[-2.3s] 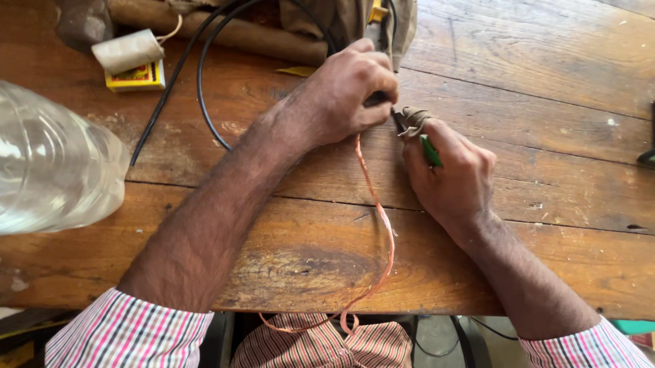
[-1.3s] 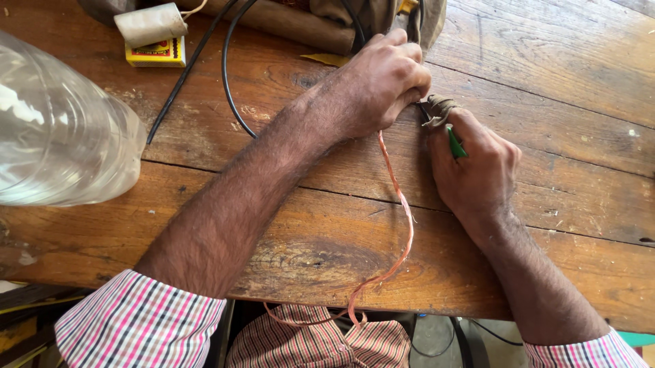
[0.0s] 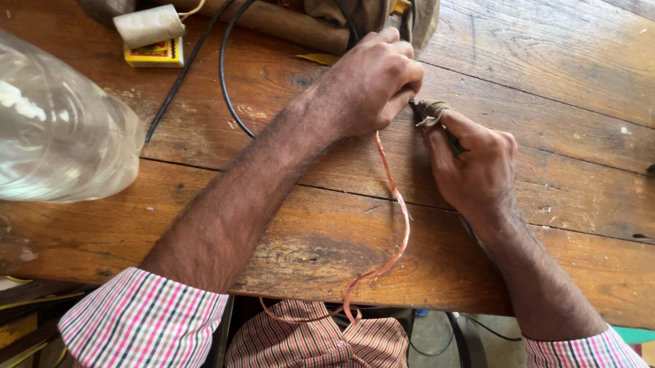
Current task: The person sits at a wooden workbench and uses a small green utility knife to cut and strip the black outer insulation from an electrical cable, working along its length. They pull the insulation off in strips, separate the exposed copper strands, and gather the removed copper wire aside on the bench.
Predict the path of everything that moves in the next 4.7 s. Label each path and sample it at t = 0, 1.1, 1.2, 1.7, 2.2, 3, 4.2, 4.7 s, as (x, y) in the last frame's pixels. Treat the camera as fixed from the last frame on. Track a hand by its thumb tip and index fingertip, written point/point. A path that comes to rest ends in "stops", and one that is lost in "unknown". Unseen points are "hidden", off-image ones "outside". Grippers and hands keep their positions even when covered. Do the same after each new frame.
small green utility knife: (453, 142) (447, 166) (447, 169) (457, 162) (468, 155) (446, 143) (452, 160) (471, 160)
black electrical cable: (353, 29) (415, 110) (416, 111) (418, 113) (422, 116) (352, 27) (416, 107) (418, 113)
right hand: (431, 126)/(433, 117) (429, 151)/(438, 158) (428, 153)/(437, 157) (433, 165)/(438, 165) (452, 137)/(456, 119) (431, 124)/(433, 118) (430, 141)/(437, 148) (435, 158)/(442, 162)

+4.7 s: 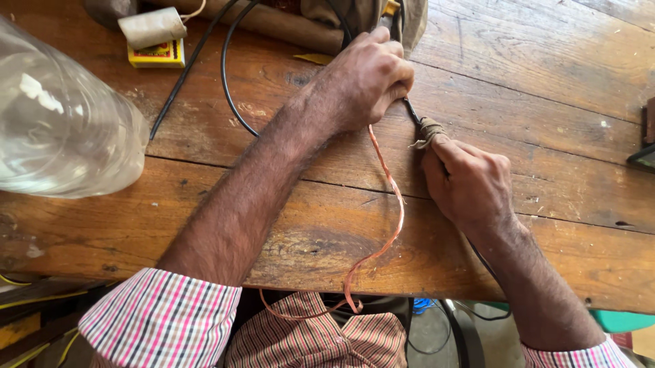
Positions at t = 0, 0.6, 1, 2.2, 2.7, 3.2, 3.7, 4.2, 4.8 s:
small green utility knife: (461, 155) (485, 155) (482, 148) (475, 133) (475, 133) (471, 129) (438, 223) (484, 200) (536, 172)
black electrical cable: (410, 109) (414, 114) outside (369, 124) (378, 130) (381, 135) (382, 139) (395, 160) (373, 97)
stripped copper wire: (401, 219) (397, 221) (398, 226) (364, 258) (376, 263) (369, 269) (369, 269) (369, 269) (394, 270)
left hand: (404, 92)/(398, 92) (404, 91)/(400, 90) (396, 72)/(409, 63) (394, 80)/(361, 91) (397, 86)/(360, 93) (401, 86)/(362, 94) (398, 85)/(363, 98) (416, 116)/(388, 105) (408, 180)/(407, 169)
right hand: (427, 152)/(434, 155) (472, 142)/(486, 116) (413, 124)/(429, 85) (377, 258)/(391, 236) (413, 231)/(412, 191) (472, 145)/(484, 118) (438, 234)/(450, 203) (438, 212)/(462, 206) (524, 170)/(555, 154)

